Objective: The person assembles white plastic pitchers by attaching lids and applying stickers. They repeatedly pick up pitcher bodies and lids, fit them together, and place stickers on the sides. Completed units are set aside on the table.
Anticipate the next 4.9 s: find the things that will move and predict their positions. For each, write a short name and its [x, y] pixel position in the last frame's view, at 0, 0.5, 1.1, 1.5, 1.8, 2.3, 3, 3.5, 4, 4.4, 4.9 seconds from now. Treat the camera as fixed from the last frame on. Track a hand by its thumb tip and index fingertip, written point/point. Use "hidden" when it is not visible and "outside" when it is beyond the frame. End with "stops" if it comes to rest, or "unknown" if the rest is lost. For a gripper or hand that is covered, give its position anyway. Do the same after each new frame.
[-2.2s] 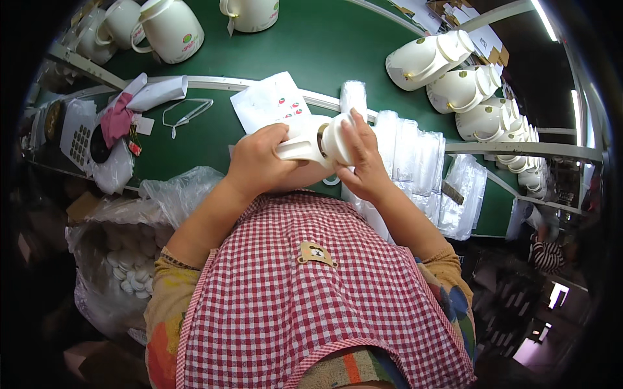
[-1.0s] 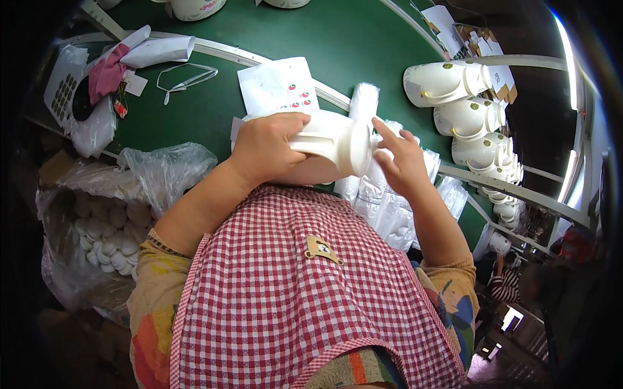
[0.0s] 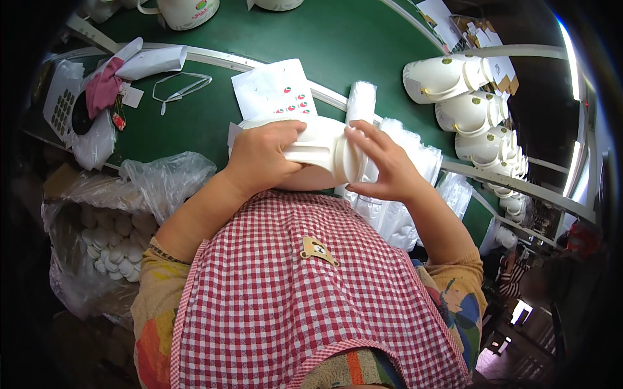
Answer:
white plastic pitcher: [300, 154] [281, 143] [190, 80] [199, 82] stops
round white pitcher lid: [352, 156] [353, 143] [178, 66] stops
white plastic pitcher: [278, 4] [278, 4] [278, 4] outside outside outside outside outside outside outside outside
left hand: [301, 157]/[298, 136] [315, 174]/[308, 140] [162, 109]/[144, 93] [138, 57]/[120, 32] outside outside outside outside stops
right hand: [347, 183]/[351, 125] [341, 148]/[349, 113] outside outside outside outside outside outside outside outside outside

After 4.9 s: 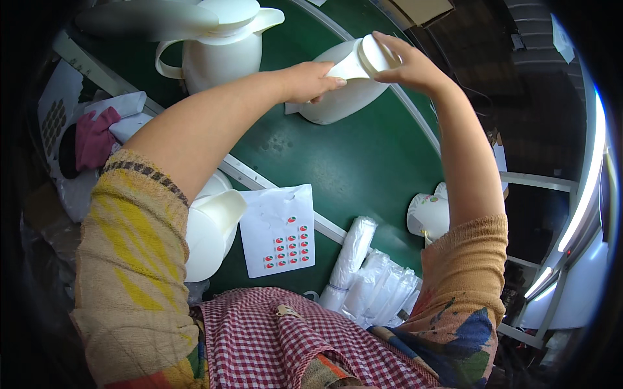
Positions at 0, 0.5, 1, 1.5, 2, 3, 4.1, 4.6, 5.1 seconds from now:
white plastic pitcher: [343, 89] [345, 91] [340, 96] [331, 158] stops
round white pitcher lid: [378, 54] [371, 52] [371, 57] hidden hidden hidden hidden [381, 101] hidden
white plastic pitcher: [222, 53] [222, 53] [222, 53] [222, 53] [227, 75] [235, 78] [235, 79] [237, 90] [250, 109]
round white pitcher lid: [231, 11] [231, 11] [231, 11] [231, 11] [218, 26] [233, 31] [224, 29] [216, 39] hidden
left hand: [341, 82]/[333, 83] [340, 86]/[332, 90] [350, 107]/[335, 104] [179, 38]/[167, 17] [212, 69]/[205, 40] [220, 69]/[210, 42] [219, 74]/[211, 44] [208, 69]/[206, 49] [238, 274]/[226, 252]
right hand: [366, 64]/[380, 32] [352, 59]/[368, 37] [355, 55]/[374, 45] [251, 30]/outside [233, 51]/[221, 8] outside/[270, 4] [227, 55]/[227, 10] [212, 42]/[243, 5] [287, 266]/[291, 244]

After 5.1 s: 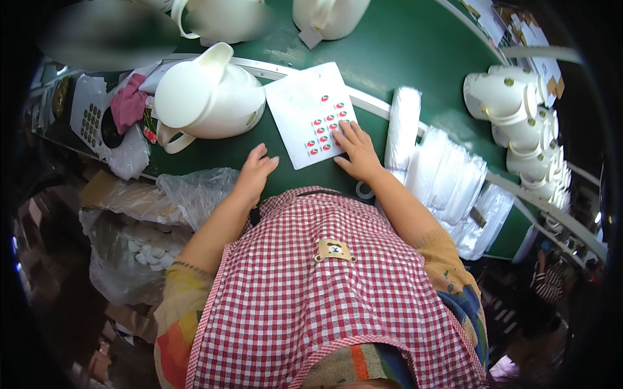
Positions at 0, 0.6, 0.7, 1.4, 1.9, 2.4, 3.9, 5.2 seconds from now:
white sheet of red stickers: [311, 114] [332, 114] [332, 113] [332, 112] [337, 116] [347, 111] [340, 112] [320, 117]
small red and green sticker: [312, 153] [326, 146] [334, 147] [332, 148] [343, 149] [301, 166] hidden [286, 170]
small red and green sticker: hidden hidden hidden hidden hidden hidden [295, 172] [279, 176]
left hand: [279, 160]/[268, 147] [316, 136]/[315, 132] [323, 139]/[322, 135] [333, 146]/[332, 138] [325, 143]/[324, 137] [334, 136]/[335, 133] [342, 154]/[345, 144] [328, 162]/[336, 143]
right hand: [339, 155]/[337, 129] [333, 154]/[335, 148] [333, 157]/[336, 151] [340, 154]/[337, 153] [354, 151]/[351, 152] [320, 173]/[319, 165] [307, 186]/[306, 178] [354, 159]/[354, 155]

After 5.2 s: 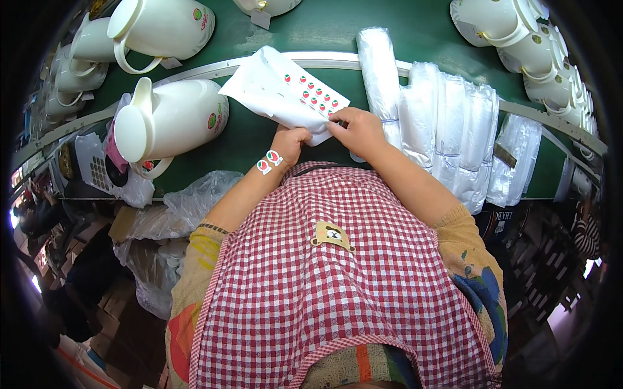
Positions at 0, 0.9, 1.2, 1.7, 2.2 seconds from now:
white sheet of red stickers: [285, 94] [288, 90] [290, 91] [308, 76] [305, 75]
small red and green sticker: [328, 117] [329, 120] [333, 121] [304, 138] [258, 174]
left hand: [307, 136]/[312, 114] [309, 139]/[314, 119] [309, 139]/[315, 119] [308, 127]/[314, 115] [309, 123]/[313, 108]
right hand: [331, 125]/[332, 120] [333, 124]/[333, 125] [335, 124]/[334, 124] [313, 138]/[313, 132] [301, 147]/[298, 137]

